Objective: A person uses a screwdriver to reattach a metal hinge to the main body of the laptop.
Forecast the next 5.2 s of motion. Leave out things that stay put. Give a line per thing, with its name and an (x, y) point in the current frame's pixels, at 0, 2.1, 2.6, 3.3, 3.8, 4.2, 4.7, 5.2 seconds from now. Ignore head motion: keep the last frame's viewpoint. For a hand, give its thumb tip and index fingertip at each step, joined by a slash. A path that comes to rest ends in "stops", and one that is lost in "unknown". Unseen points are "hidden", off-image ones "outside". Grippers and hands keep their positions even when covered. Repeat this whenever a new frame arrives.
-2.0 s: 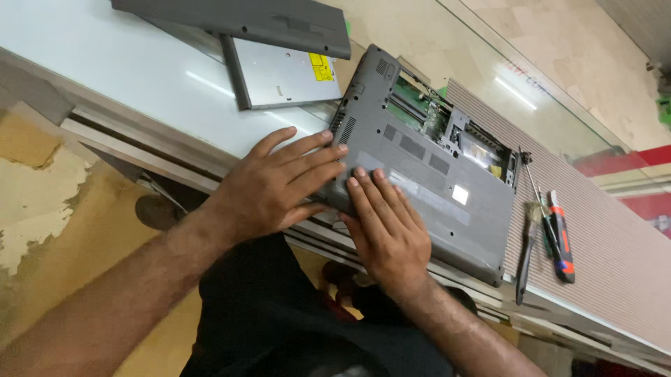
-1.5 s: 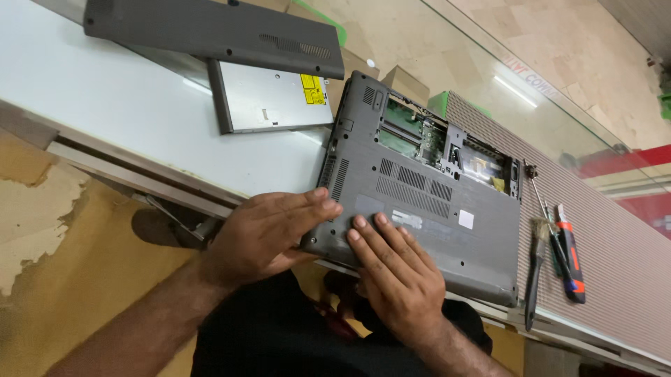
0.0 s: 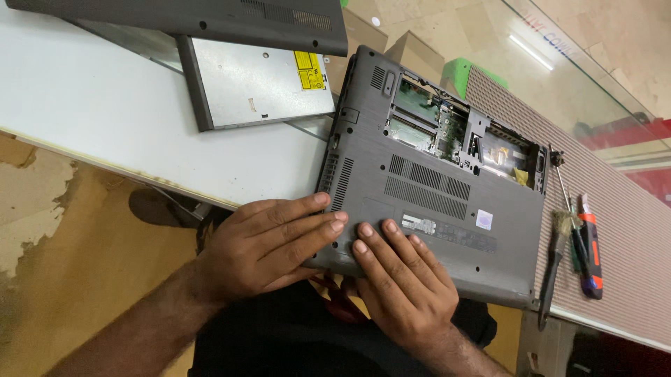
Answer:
dark gray laptop bottom cover: (432, 186) (468, 195) (454, 197) (434, 201) (481, 208) (557, 107) (480, 70) (473, 74)
right hand: (350, 273)/(354, 245) (466, 306)/(473, 284) unknown

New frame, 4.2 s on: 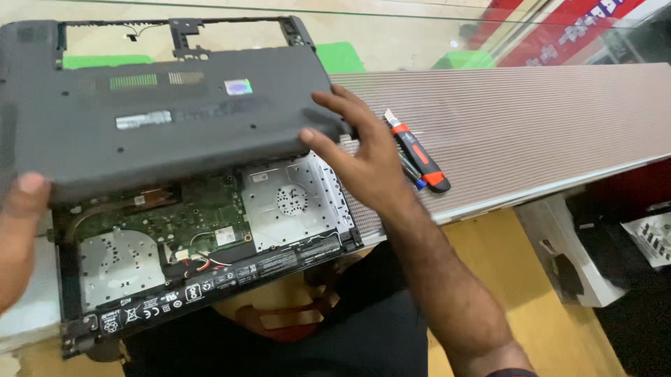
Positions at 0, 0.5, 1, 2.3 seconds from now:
dark gray laptop bottom cover: (168, 94) (185, 80) (183, 86) (183, 86)
long screwdriver with black handle and blue cap: (396, 157) (396, 157) (371, 133) (99, 216)
right hand: (306, 136)/(315, 95) (321, 83)/(311, 73) (391, 165)/(392, 152) (23, 257)/outside

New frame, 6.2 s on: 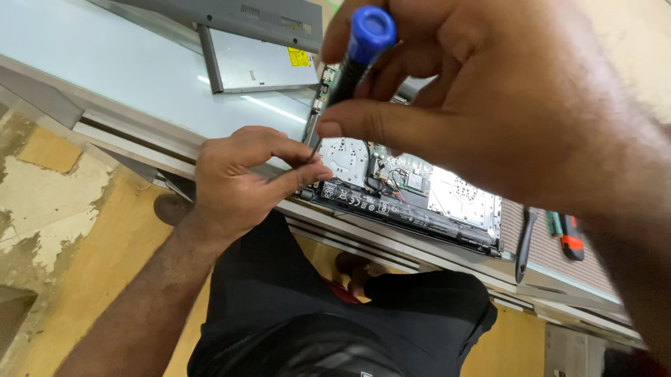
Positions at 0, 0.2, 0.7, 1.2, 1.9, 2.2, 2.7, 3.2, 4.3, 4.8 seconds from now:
dark gray laptop bottom cover: (441, 67) (441, 67) (441, 67) (441, 67) (441, 67) (441, 67) (421, 61) (431, 62) (400, 154) (401, 154)
long screwdriver with black handle and blue cap: (335, 99) (338, 100) (354, 102) (352, 104) (521, 102) (642, 139) (544, 156) (531, 159) stops
left hand: (332, 176)/(318, 160) (315, 173)/(325, 144) (318, 168)/(325, 147) (321, 167)/(315, 152) (301, 124)/(298, 106) (336, 64)/(328, 42) (347, 29)/(312, 25) (359, 39)/(338, 45) (303, 162)/(293, 146) (298, 156)/(298, 134)

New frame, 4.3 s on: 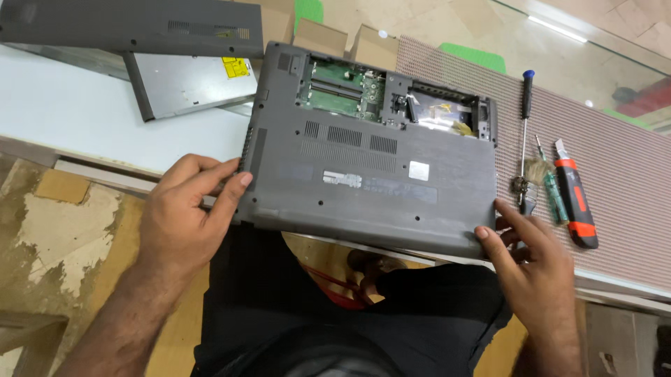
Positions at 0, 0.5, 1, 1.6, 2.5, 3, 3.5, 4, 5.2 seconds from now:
dark gray laptop bottom cover: (369, 152) (369, 152) (378, 160) (402, 165) (397, 161) (399, 162) (394, 162) (392, 161) (403, 174)
left hand: (244, 179)/(238, 163) (236, 175)/(236, 150) (243, 222)/(240, 180) (241, 216)/(241, 179) (241, 220)/(241, 180) (254, 222)/(240, 178) (251, 224)/(238, 177) (227, 215)/(239, 179) (258, 225)/(244, 182)
right hand: (482, 233)/(498, 203) (485, 237)/(499, 204) (475, 250)/(489, 216) (506, 271)/(509, 225) (484, 262)/(495, 220) (484, 270)/(497, 219) (482, 264)/(497, 217) (472, 262)/(489, 214) (517, 291)/(531, 237)

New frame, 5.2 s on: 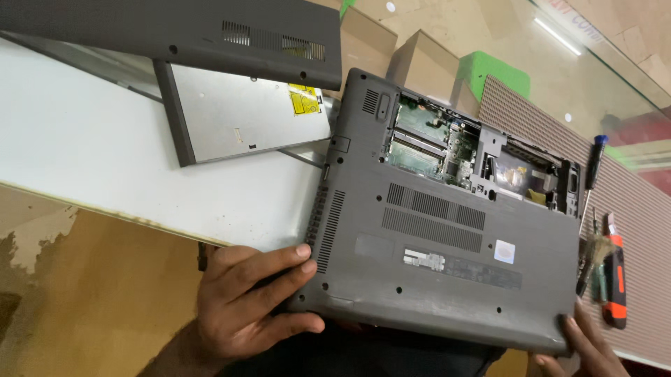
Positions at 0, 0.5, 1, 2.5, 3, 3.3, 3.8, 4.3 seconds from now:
dark gray laptop bottom cover: (440, 215) (444, 188) (482, 188) hidden hidden (295, 45) stops
long screwdriver with black handle and blue cap: (587, 199) (587, 199) (587, 199) (587, 199) (586, 193) (638, 176) outside outside
paintbrush with black handle: (587, 272) (587, 272) (587, 272) (587, 272) (587, 272) (586, 283) (633, 291) (647, 273)
left hand: (323, 324)/(308, 265) (315, 326)/(303, 256) (303, 278)/(297, 204) unknown

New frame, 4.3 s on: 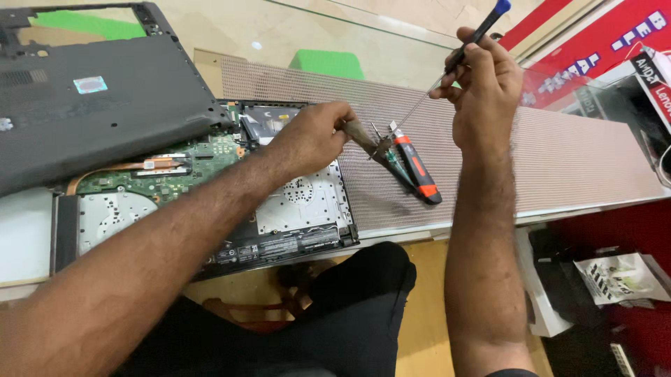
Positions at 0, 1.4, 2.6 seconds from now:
long screwdriver with black handle and blue cap: (440, 82) (341, 197) (250, 226)
paintbrush with black handle: (375, 152) (340, 160) (340, 160)
left hand: (341, 132)/(355, 132) (217, 292)/(222, 273) (87, 338)/(73, 320)
right hand: (472, 48)/(458, 32) (404, 169)/(403, 128) (316, 200)/(326, 157)

